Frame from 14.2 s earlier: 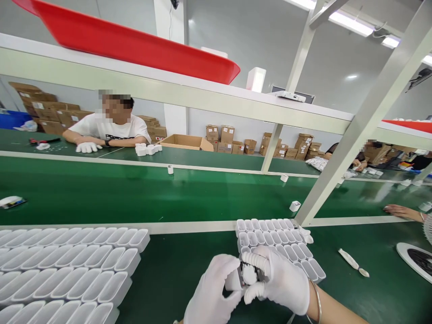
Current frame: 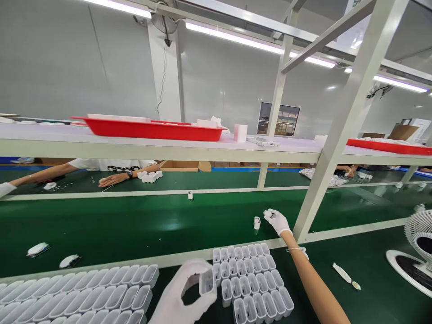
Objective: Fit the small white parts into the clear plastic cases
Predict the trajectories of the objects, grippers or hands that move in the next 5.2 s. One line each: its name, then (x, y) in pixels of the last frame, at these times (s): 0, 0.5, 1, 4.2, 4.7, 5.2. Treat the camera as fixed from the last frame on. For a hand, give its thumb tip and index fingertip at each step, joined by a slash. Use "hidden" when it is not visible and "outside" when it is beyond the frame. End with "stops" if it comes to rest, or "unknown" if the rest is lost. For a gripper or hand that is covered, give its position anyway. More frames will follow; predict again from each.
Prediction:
clear plastic case: (207, 282) hidden hidden (241, 303) (227, 282) (233, 227)
small white part: (270, 215) (230, 279) (232, 284) (243, 299) (231, 287) hidden
right hand: (254, 213)/(251, 208) (227, 310)/(215, 286) (227, 317)/(221, 301) outside/(203, 276) (214, 294)/(213, 259) (225, 225)/(227, 222)

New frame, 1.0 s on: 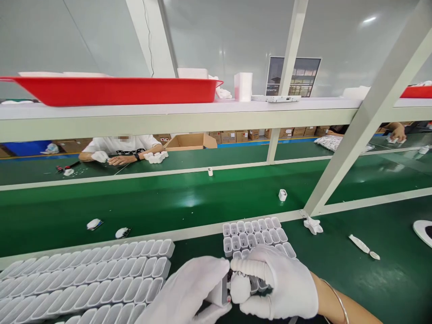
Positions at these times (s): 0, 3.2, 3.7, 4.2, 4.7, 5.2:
clear plastic case: hidden (252, 311) (235, 277) (241, 210) (249, 211) (249, 211)
small white part: (240, 287) (246, 302) (241, 271) hidden hidden hidden
clear plastic case: hidden hidden hidden (228, 247) (225, 250) (208, 246)
small white part: hidden (205, 225) (205, 225) (205, 225) (211, 224) (216, 223)
right hand: (239, 301)/(232, 284) outside/(212, 256) (226, 271)/(223, 237) (233, 203)/(236, 200) (214, 211)/(221, 213) (221, 223)/(224, 213)

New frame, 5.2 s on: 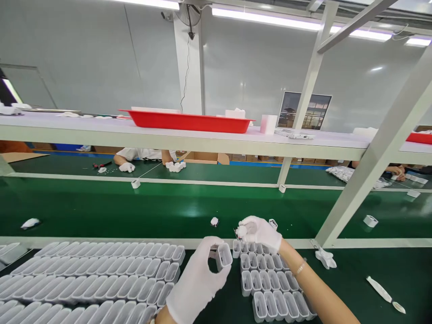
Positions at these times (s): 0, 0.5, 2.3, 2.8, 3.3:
clear plastic case: (224, 257) (231, 274) hidden hidden (250, 290)
small white part: (241, 232) (257, 263) (254, 277) (266, 283) (266, 282)
left hand: (225, 262)/(225, 249) (226, 283)/(238, 261) unknown
right hand: (236, 237)/(238, 228) (247, 288)/(245, 256) (239, 300)/(231, 277) (242, 299)/(233, 247) (238, 291)/(224, 253)

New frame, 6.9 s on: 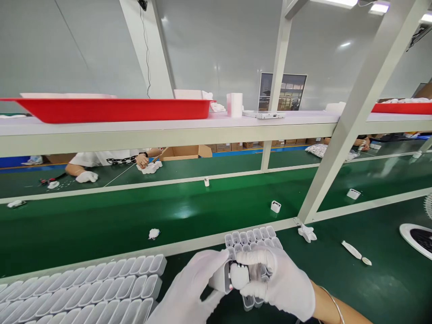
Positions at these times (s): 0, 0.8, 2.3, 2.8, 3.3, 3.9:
clear plastic case: (220, 277) (223, 283) hidden (226, 229) stops
clear plastic case: hidden hidden (234, 274) (233, 276) (214, 265) (210, 279)
small white part: (154, 233) (154, 233) (154, 233) (182, 232) (214, 231) (225, 275)
left hand: (210, 283)/(227, 256) (213, 289)/(231, 261) (231, 291)/(236, 273) (233, 291)/(237, 291) (209, 274)/(212, 268) (200, 287)/(214, 257)
right hand: (237, 295)/(234, 275) (235, 306)/(244, 287) unknown

